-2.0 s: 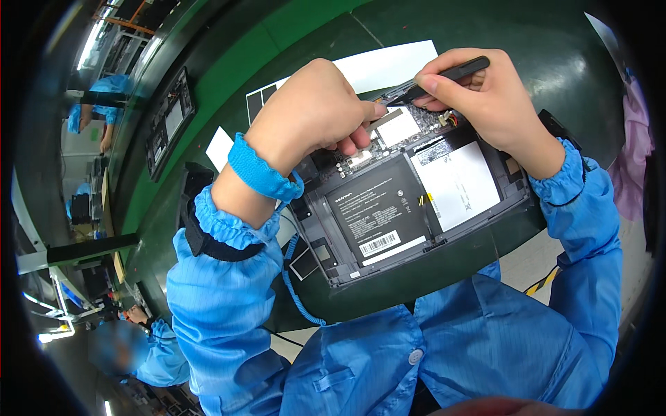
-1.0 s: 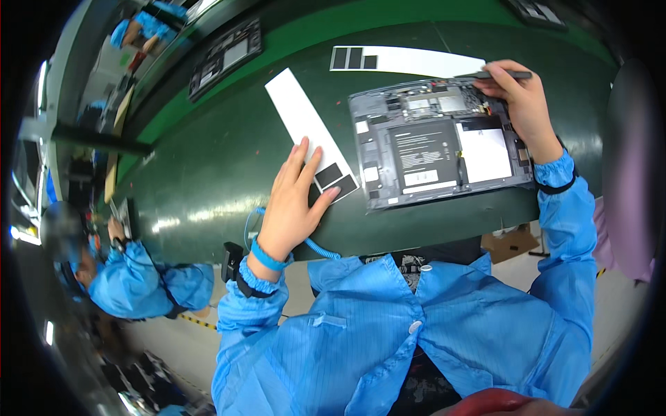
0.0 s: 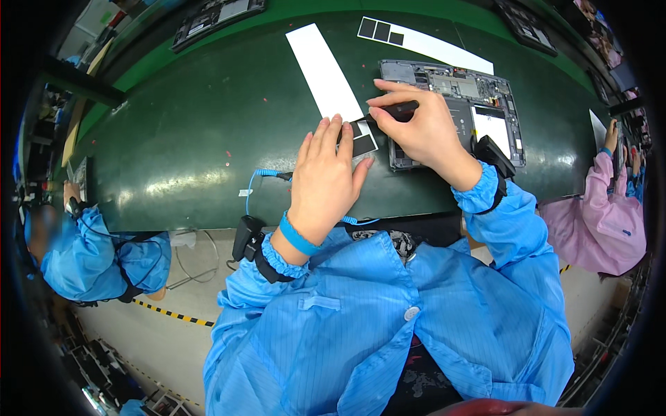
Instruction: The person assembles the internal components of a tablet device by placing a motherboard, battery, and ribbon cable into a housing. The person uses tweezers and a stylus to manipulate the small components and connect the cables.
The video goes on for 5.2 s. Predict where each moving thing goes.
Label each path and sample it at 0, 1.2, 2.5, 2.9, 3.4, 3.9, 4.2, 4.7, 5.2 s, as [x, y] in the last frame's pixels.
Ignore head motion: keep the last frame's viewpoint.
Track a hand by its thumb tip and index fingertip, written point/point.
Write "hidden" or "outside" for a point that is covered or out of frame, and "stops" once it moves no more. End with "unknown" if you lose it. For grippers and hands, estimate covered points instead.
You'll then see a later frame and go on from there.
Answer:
black tweezers: [389, 110] [478, 80] [473, 75] [473, 77] [468, 76] [467, 75] [466, 76] [399, 103] [392, 109]
small black tape piece: hidden [417, 89] [431, 85] [437, 91] [431, 88] hidden hidden hidden hidden
left hand: [365, 159]/[348, 126] [425, 148]/[439, 123] [427, 146]/[445, 121] [425, 143]/[443, 118] [425, 141]/[441, 117] [422, 140]/[438, 104] [418, 139]/[430, 98] [345, 140]/[336, 101] [348, 136]/[341, 101]
right hand: [377, 112]/[376, 106] [464, 73]/[454, 73] [475, 69]/[462, 67] [479, 68]/[464, 70] [472, 69]/[460, 69] [466, 69]/[455, 66] [463, 70]/[455, 68] [385, 103]/[385, 106] [376, 114]/[373, 109]

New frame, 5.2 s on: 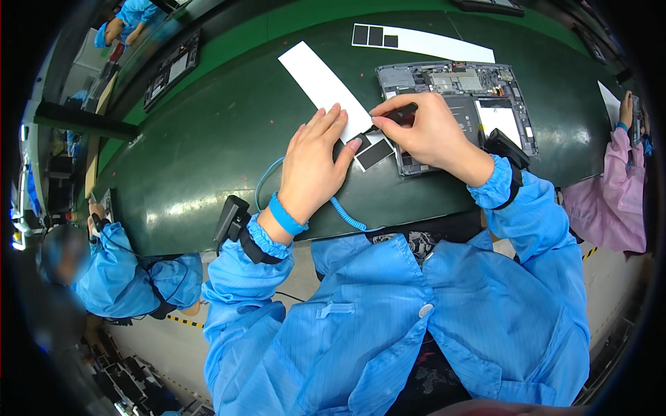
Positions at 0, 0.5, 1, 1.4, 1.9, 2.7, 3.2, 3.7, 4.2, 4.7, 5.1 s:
black tweezers: [395, 114] [461, 107] [529, 68] [521, 78] [518, 80] [518, 83] [516, 79] [518, 78] [519, 69] [529, 110] [537, 78]
open tablet housing with battery: [458, 116] [458, 116] [458, 116] [458, 116] [458, 116] [458, 116] [458, 116] [458, 116] [458, 116] [457, 117] [418, 49]
small black tape piece: [365, 139] [399, 120] [488, 70] [484, 86] [484, 91] [488, 96] [484, 91] [487, 87] hidden hidden hidden
left hand: [357, 147]/[344, 112] [347, 143]/[341, 112] [431, 105]/[426, 82] [475, 147]/[500, 111] [478, 146]/[501, 123] [478, 144]/[501, 123] [479, 144]/[501, 124] [482, 147]/[502, 115] [485, 149]/[506, 107] [392, 137]/[362, 104] [316, 17]/[319, 19]
right hand: [380, 123]/[377, 117] [450, 103]/[439, 94] [525, 63]/[515, 60] [524, 72]/[511, 71] [521, 75]/[510, 74] [525, 74]/[512, 75] [519, 73]/[507, 73] [521, 72]/[509, 71] [526, 64]/[511, 58] [526, 123]/[526, 98] [538, 83]/[525, 61]

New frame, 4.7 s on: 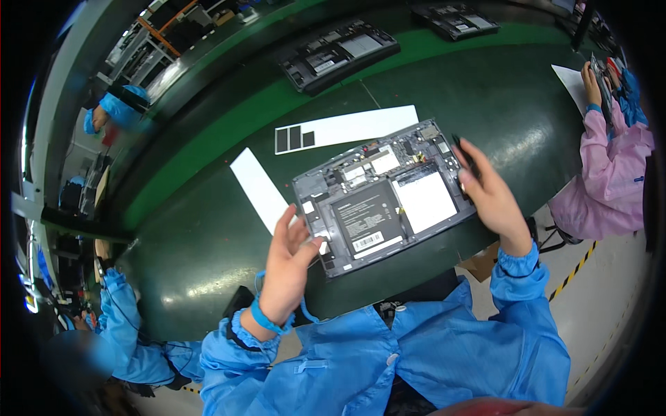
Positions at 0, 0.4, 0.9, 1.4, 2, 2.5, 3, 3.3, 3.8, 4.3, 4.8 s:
black tweezers: [465, 156] [454, 126] hidden hidden hidden [341, 113] [341, 113] [375, 81] [406, 116] [389, 140] [390, 137]
open tablet housing with battery: [383, 198] [319, 154] [212, 131] [188, 151] stops
open tablet housing with battery: [338, 55] [338, 55] [338, 55] [319, 66] [382, 209] stops
left hand: [318, 239]/[296, 209] [229, 152]/[239, 145] [168, 139]/[159, 148] [286, 82]/[285, 76] [333, 270]/[325, 226] [321, 155]/[320, 138] [326, 158]/[324, 141] [327, 155]/[320, 146] [373, 155]/[363, 162] [369, 156]/[360, 163] [370, 156]/[356, 167]
right hand: [463, 173]/[462, 143] [453, 134]/[440, 110] [426, 44]/[419, 51] [369, 40]/[366, 30] [476, 169]/[474, 150] [329, 111]/[337, 117] [331, 115]/[337, 114] [361, 82]/[361, 80] [401, 115]/[400, 105] [395, 123]/[395, 121] [394, 124]/[395, 125]

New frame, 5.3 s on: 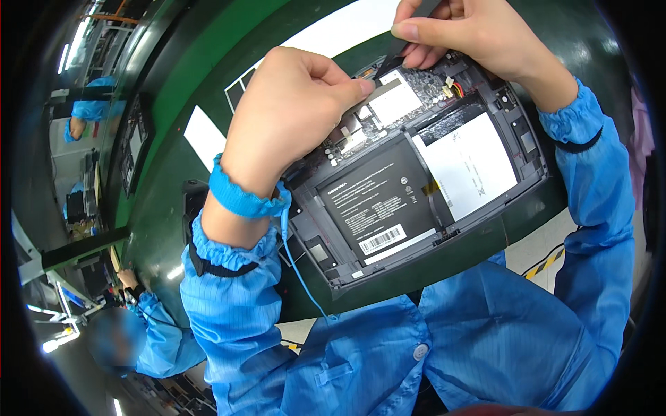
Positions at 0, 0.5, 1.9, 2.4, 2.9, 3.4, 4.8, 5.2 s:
black tweezers: [406, 33] [421, 21] [276, 194] [283, 194] [337, 118] [390, 79] [380, 89] [381, 78]
small black tape piece: hidden hidden [286, 213] [287, 217] [292, 166] [345, 132] [347, 140] [343, 126]
left hand: [362, 85]/[345, 105] [373, 88]/[324, 102] [307, 233]/[276, 215] [307, 234]/[278, 215] [291, 244]/[265, 222] [376, 222]/[378, 187] [365, 219]/[371, 182] [362, 219]/[369, 182]
right hand: [397, 30]/[400, 34] [401, 33]/[406, 39] [264, 204]/[275, 188] [270, 207]/[274, 186] [303, 136]/[303, 113] [380, 79]/[372, 75] [380, 76]/[367, 79] [373, 71]/[363, 71]

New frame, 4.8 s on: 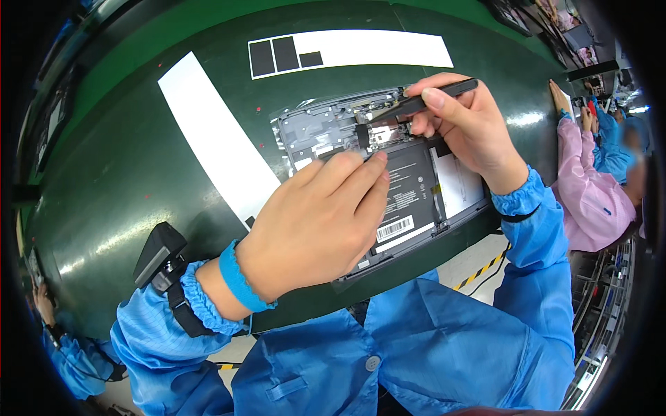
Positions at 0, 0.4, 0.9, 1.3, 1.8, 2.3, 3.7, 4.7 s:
black tweezers: [421, 102] [420, 94] [421, 94] [426, 106] [424, 94] [410, 92] [287, 178] [488, 87]
small black tape piece: [362, 136] [358, 123] [358, 121] [362, 138] [365, 121] [349, 117] hidden hidden
small black tape piece: hidden hidden hidden hidden hidden hidden [256, 223] [436, 91]
left hand: [361, 217]/[383, 178] [358, 216]/[380, 178] [358, 222]/[379, 171] [359, 221]/[379, 171] [364, 217]/[382, 167] [354, 220]/[373, 168] [268, 225]/[244, 182] [446, 177]/[461, 128]
right hand: [433, 93]/[408, 90] [424, 87]/[401, 84] [424, 87]/[403, 85] [437, 98]/[411, 95] [434, 86]/[412, 83] [416, 84]/[396, 82] [272, 195]/[277, 179] [486, 80]/[471, 74]

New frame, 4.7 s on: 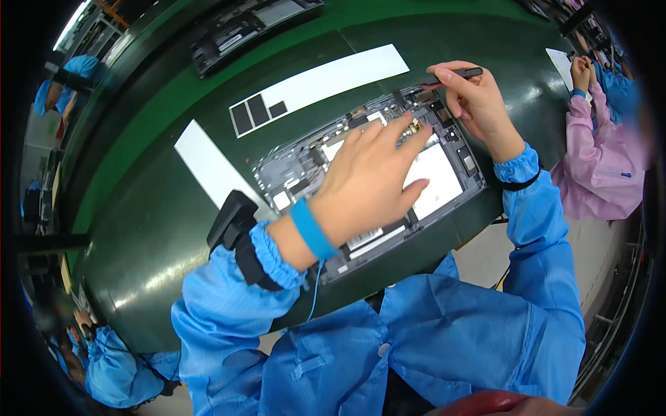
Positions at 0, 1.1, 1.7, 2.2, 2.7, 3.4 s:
black tweezers: [447, 78] [448, 95] [462, 81] [465, 133] [477, 168] [468, 164]
open tablet housing with battery: [373, 179] [373, 179] [373, 179] [364, 176] [366, 209] [112, 152]
small black tape piece: [399, 99] [406, 112] hidden hidden hidden hidden
left hand: [418, 178]/[422, 128] [420, 192]/[431, 147] [417, 190]/[421, 128] [292, 247]/[269, 211] [284, 276]/[253, 235] [74, 196]/[72, 186]
right hand: [441, 73]/[429, 71] [446, 88]/[437, 89] [452, 71]/[435, 68] [457, 136]/[451, 119] [468, 167]/[463, 149] [459, 177]/[460, 155]

